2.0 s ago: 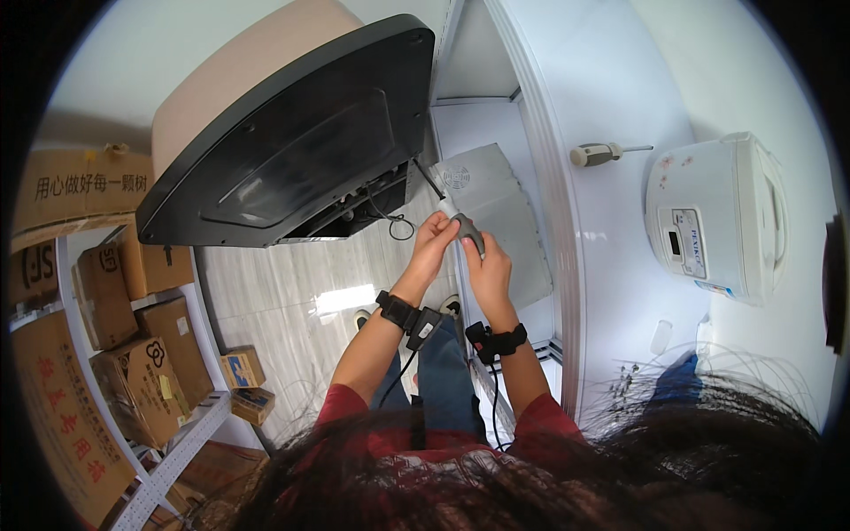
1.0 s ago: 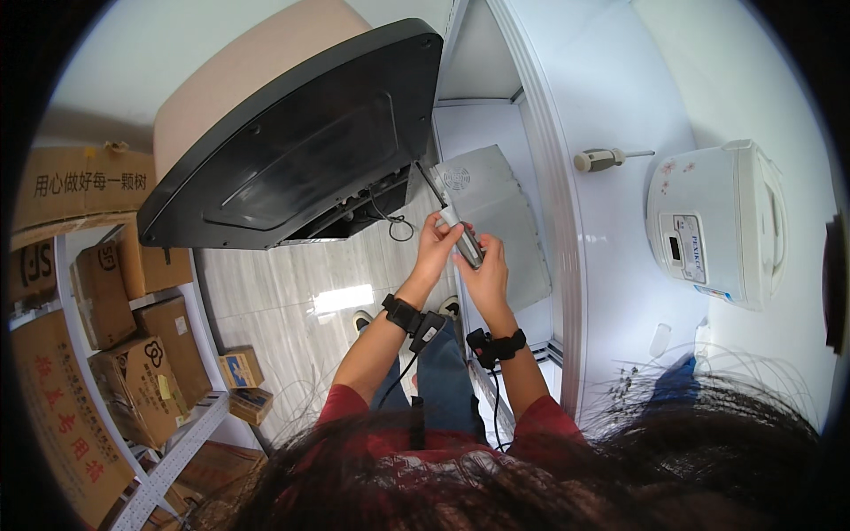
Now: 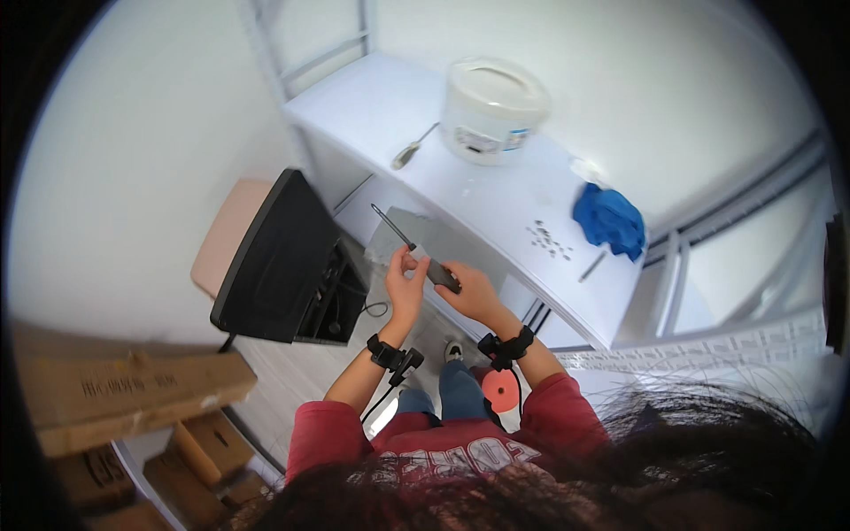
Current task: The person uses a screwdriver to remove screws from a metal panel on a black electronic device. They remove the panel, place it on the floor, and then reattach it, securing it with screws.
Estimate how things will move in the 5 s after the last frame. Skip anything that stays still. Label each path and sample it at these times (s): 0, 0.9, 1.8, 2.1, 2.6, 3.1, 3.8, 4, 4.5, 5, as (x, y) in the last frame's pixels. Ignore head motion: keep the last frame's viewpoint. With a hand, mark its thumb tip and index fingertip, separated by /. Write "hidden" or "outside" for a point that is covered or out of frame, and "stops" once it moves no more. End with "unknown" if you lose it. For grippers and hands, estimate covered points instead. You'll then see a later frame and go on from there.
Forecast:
gray-handled screwdriver: (420, 254) (510, 224) (523, 224) stops
vented metal panel: (432, 252) (432, 252) (432, 252) (432, 252) (432, 252) (433, 264) (426, 259) (427, 253) (429, 254) (417, 276)
left hand: (426, 260)/(410, 246) (517, 246)/(508, 229) (399, 274)/(400, 278) (399, 294)/(395, 292) (413, 288)/(403, 288) (420, 277)/(411, 276) (420, 273)/(401, 265) (420, 274)/(401, 264) (419, 287)/(404, 271) (413, 317)/(400, 305)
right hand: (440, 288)/(445, 269) (519, 248)/(527, 242) (425, 290)/(428, 281) (422, 303)/(422, 295) (425, 284)/(427, 273) (430, 273)/(434, 262) (431, 237)/(439, 224) (438, 222)/(448, 209) (452, 209)/(461, 210) (441, 227)/(449, 233)

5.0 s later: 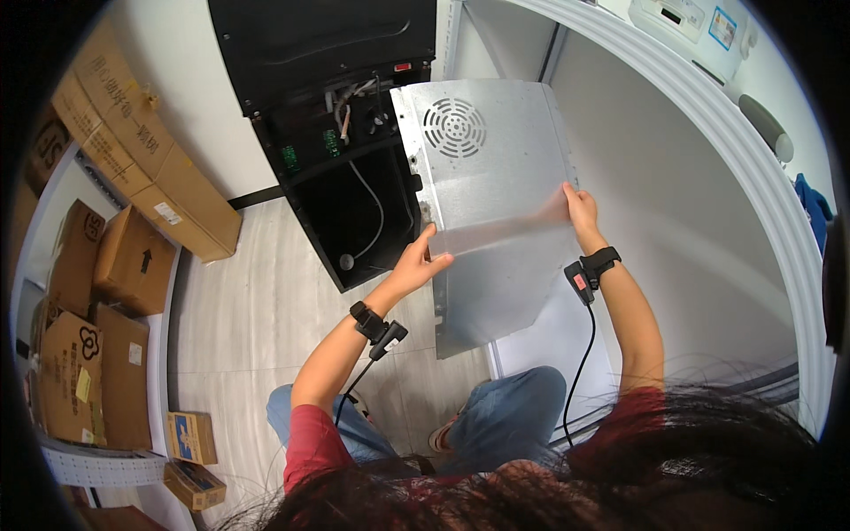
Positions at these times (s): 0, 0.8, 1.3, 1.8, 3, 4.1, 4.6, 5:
vented metal panel: (497, 216) (414, 231) (346, 228) (266, 284) (278, 320) (280, 284) (292, 293) (302, 300)
left hand: (453, 257)/(447, 232) (356, 262)/(344, 229) (341, 216)/(305, 183) (368, 187)/(315, 169) (242, 273)/(245, 271) (250, 215)/(248, 216) (256, 216)/(256, 211) (260, 217)/(258, 212)
right hand: (564, 183)/(569, 203) (520, 212)/(527, 225) (432, 223)/(454, 238) (329, 270)/(352, 273) (443, 148)/(468, 141) (444, 122)/(453, 114) (449, 129)/(465, 135) (451, 128)/(470, 134)

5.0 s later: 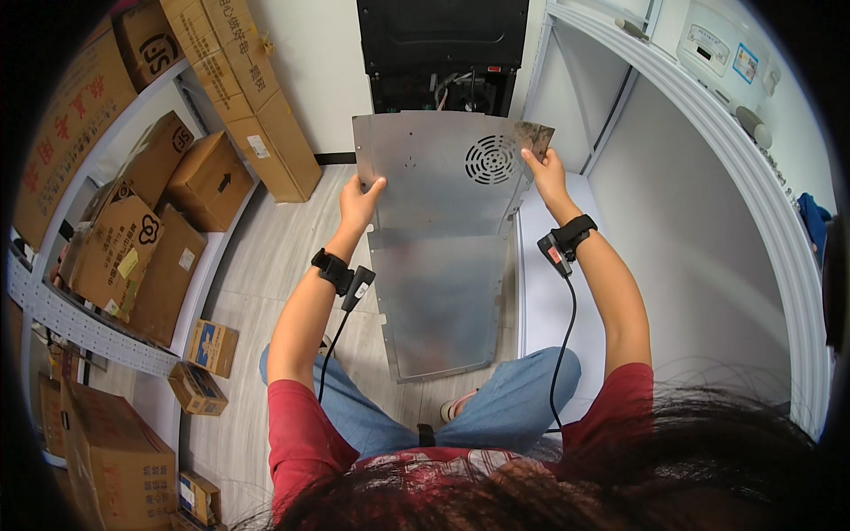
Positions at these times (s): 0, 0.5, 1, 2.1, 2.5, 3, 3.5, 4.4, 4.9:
vented metal panel: (441, 236) (436, 237) (401, 220) (426, 184) (417, 178) (418, 184) stops
black power cord: (473, 257) (473, 257) (473, 257) (545, 159) (543, 166) (550, 194) (511, 193) (574, 201) (517, 197)
left hand: (382, 181)/(371, 177) (374, 182)/(363, 179) (337, 181)/(328, 181) (376, 169)/(372, 174) (377, 162)/(376, 162) (379, 155)/(380, 155) (384, 157)/(383, 156) stops
right hand: (521, 149)/(527, 153) (512, 150)/(524, 161) (467, 135)/(479, 143) (496, 130)/(514, 114) (506, 137)/(520, 119) (525, 196)/(535, 189) (510, 203)/(525, 199) (571, 168)/(575, 190) (518, 189)/(523, 211)

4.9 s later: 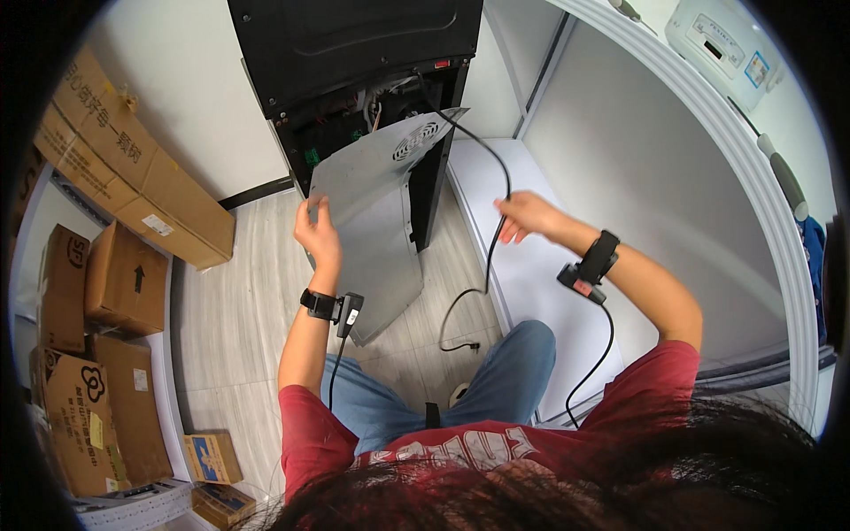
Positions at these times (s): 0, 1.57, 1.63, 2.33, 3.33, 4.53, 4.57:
vented metal panel: (375, 223) (390, 214) (388, 213) (384, 218) stops
black power cord: (502, 219) (439, 241) stops
left hand: (322, 197)/(322, 198) (323, 195)/(310, 189) (321, 195)/(310, 189) (318, 194)/(306, 186) (314, 198)/(295, 207) stops
right hand: (493, 200)/(501, 220) (459, 112)/(465, 118) (459, 112)/(464, 118) (456, 118)/(465, 126) (460, 122)/(469, 131) (461, 109)/(474, 116) (461, 109)/(474, 117)

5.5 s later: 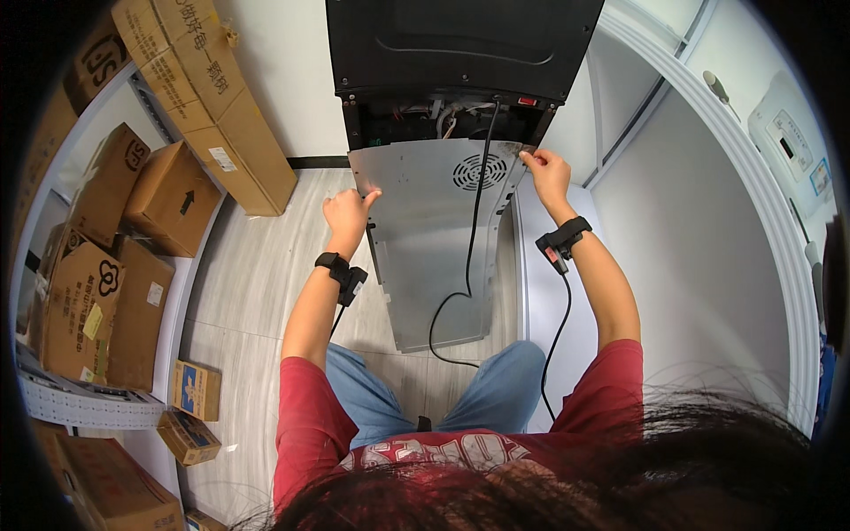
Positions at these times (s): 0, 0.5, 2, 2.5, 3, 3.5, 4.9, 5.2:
gray-handled screwdriver: (811, 252) (811, 252) (811, 252) (811, 252) (811, 252) (803, 262) (814, 345) (814, 335)
vented metal panel: (436, 239) (435, 238) (439, 246) (518, 236) stops
left hand: (382, 193)/(352, 209) (381, 195)/(358, 211) (404, 203)/(384, 215) (444, 136)/(455, 127) (690, 78)/(697, 69) (783, 264)/(792, 249) (771, 305)/(782, 296) (771, 303)/(780, 297)
right hand: (522, 154)/(534, 162) (520, 158)/(532, 166) (516, 185)/(533, 168) (537, 125)/(545, 131) (693, 90)/(701, 92) (780, 292)/(794, 276) (797, 369)/(800, 369) (797, 357)/(801, 357)

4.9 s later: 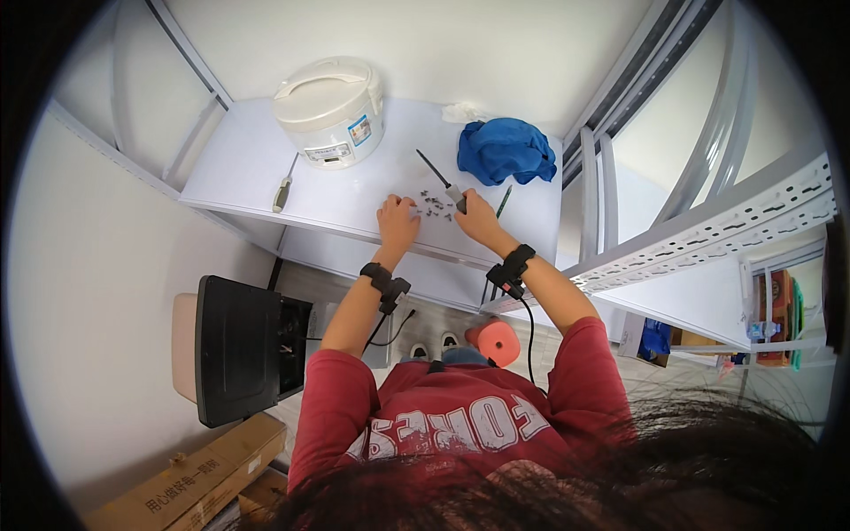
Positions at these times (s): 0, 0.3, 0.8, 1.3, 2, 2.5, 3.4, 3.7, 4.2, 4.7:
gray-handled screwdriver: (453, 192) (446, 194) (448, 194) (446, 197) (468, 193) (474, 190) (455, 197) (452, 183) (460, 184) (411, 193)
left hand: (414, 218)/(414, 206) (414, 216)/(414, 208) (419, 213)/(417, 208) (427, 211)/(429, 204) (419, 207)/(415, 207) (424, 210)/(426, 208) (417, 218)/(418, 213) (430, 218)/(434, 211) (445, 219)/(449, 210) (395, 223)/(404, 220)
right hand: (458, 213)/(464, 196) (450, 213)/(457, 196) (454, 213)/(457, 197) (452, 215)/(455, 200) (471, 212)/(474, 199) (477, 208)/(481, 198) (464, 209)/(462, 201) (453, 202)/(457, 191) (452, 206)/(457, 198) (410, 219)/(413, 207)

